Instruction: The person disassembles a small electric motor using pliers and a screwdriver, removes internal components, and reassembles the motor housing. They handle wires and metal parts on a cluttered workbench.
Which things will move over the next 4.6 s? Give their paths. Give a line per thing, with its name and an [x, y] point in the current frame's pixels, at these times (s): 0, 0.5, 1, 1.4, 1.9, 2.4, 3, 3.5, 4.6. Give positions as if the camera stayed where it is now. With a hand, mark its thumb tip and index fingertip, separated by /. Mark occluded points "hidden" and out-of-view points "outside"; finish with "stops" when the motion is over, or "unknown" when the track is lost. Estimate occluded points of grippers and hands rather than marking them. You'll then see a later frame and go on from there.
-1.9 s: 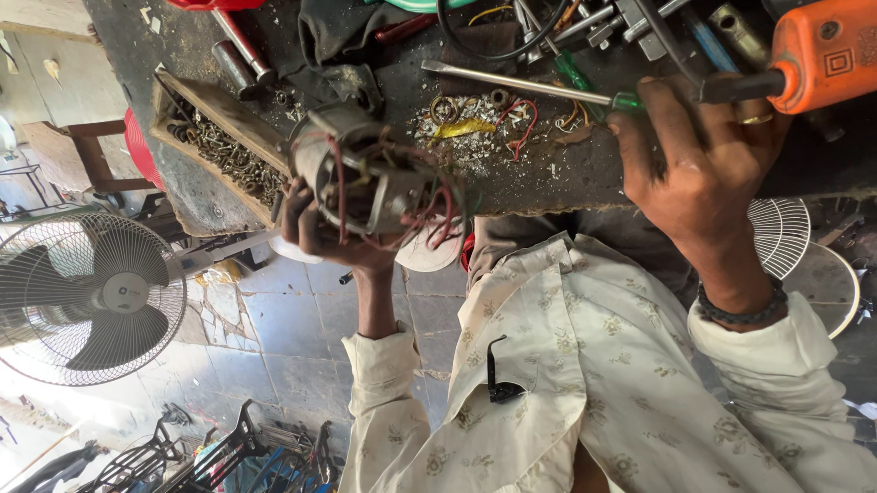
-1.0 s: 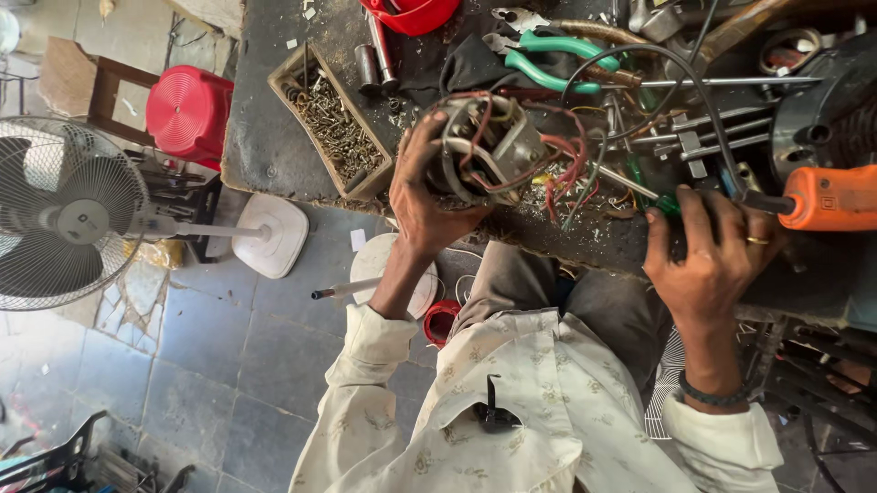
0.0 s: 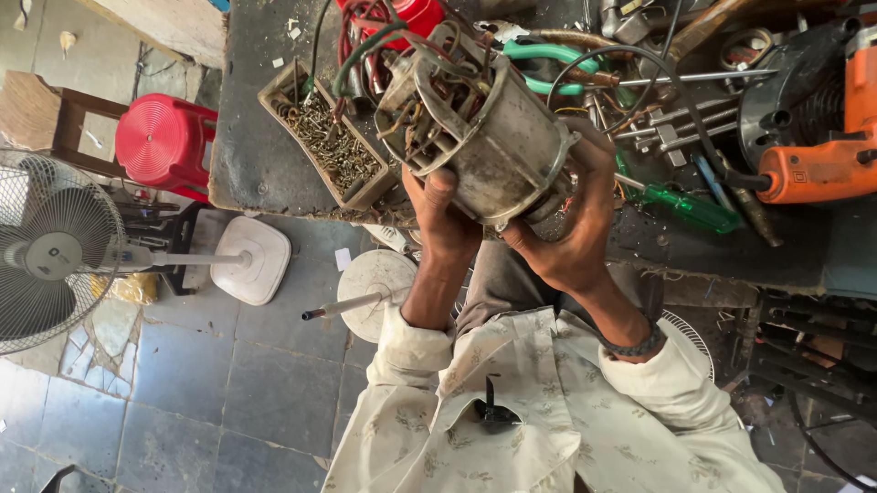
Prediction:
metal electric motor with wires: [482, 140] [493, 153] [487, 151] [478, 144] [447, 150] [425, 152] [467, 166] [490, 158] [523, 148]
green-handled flat screwdriver: [651, 193] [651, 193] [651, 193] [651, 193] [651, 193] [651, 193] [643, 182] [649, 159] [656, 154]
left hand: [440, 187]/[439, 121] [444, 200]/[441, 124] [433, 210]/[433, 127] [429, 201]/[436, 128] [390, 188]/[409, 138] [402, 185]/[379, 133] [437, 176]/[440, 142] [478, 175]/[454, 143] [522, 146]/[485, 129]
right hand: [493, 225]/[562, 131] [499, 232]/[573, 152] [498, 245]/[571, 161] [497, 239]/[576, 159] [465, 238]/[542, 155] [519, 245]/[559, 198] [686, 215]/[710, 186] [702, 184]/[721, 185] [696, 207]/[712, 204]

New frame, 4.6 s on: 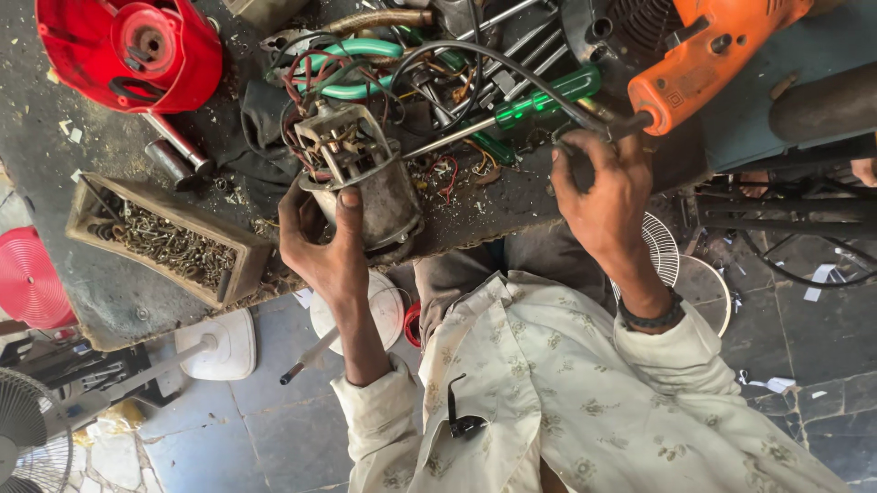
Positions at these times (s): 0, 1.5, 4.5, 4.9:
metal electric motor with wires: [359, 181] [322, 201] [314, 204] [314, 204]
red plastic motor housing: [133, 49] [133, 49] [133, 138] [233, 197]
small bent metal part: [563, 141] [536, 175] hidden hidden
left hand: [351, 189]/[312, 175] [366, 203]/[302, 183] [36, 173]/outside [210, 276]/[126, 275]
right hand: [557, 153]/[569, 146] [530, 186]/[541, 153] [578, 156]/[559, 116] [574, 156]/[553, 129]

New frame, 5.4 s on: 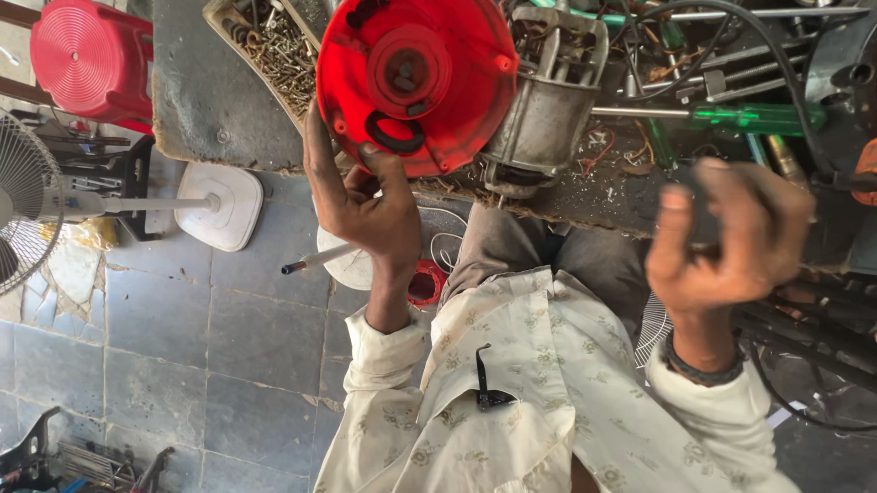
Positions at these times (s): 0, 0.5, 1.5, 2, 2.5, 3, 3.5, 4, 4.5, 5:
red plastic motor housing: [415, 79] [415, 75] [400, 82] [395, 65] [409, 54] [439, 58] [435, 67] [422, 64] [392, 14] [398, 13]
left hand: [368, 146]/[307, 110] [364, 147]/[313, 116] [367, 142]/[314, 111] [363, 150]/[296, 118] [367, 145]/[306, 107] [382, 139]/[325, 104] [378, 137]/[331, 101] [370, 123]/[315, 88] [362, 56]/[289, 4] [382, 92]/[339, 53]
right hand: [677, 180]/[704, 154] [435, 167]/[409, 137] [444, 88]/[434, 61] [526, 162]/[541, 138] [636, 173]/[651, 145] [484, 143]/[472, 93] [480, 149]/[474, 130] [491, 147]/[476, 142] [692, 115]/[696, 117] [709, 197]/[723, 184]

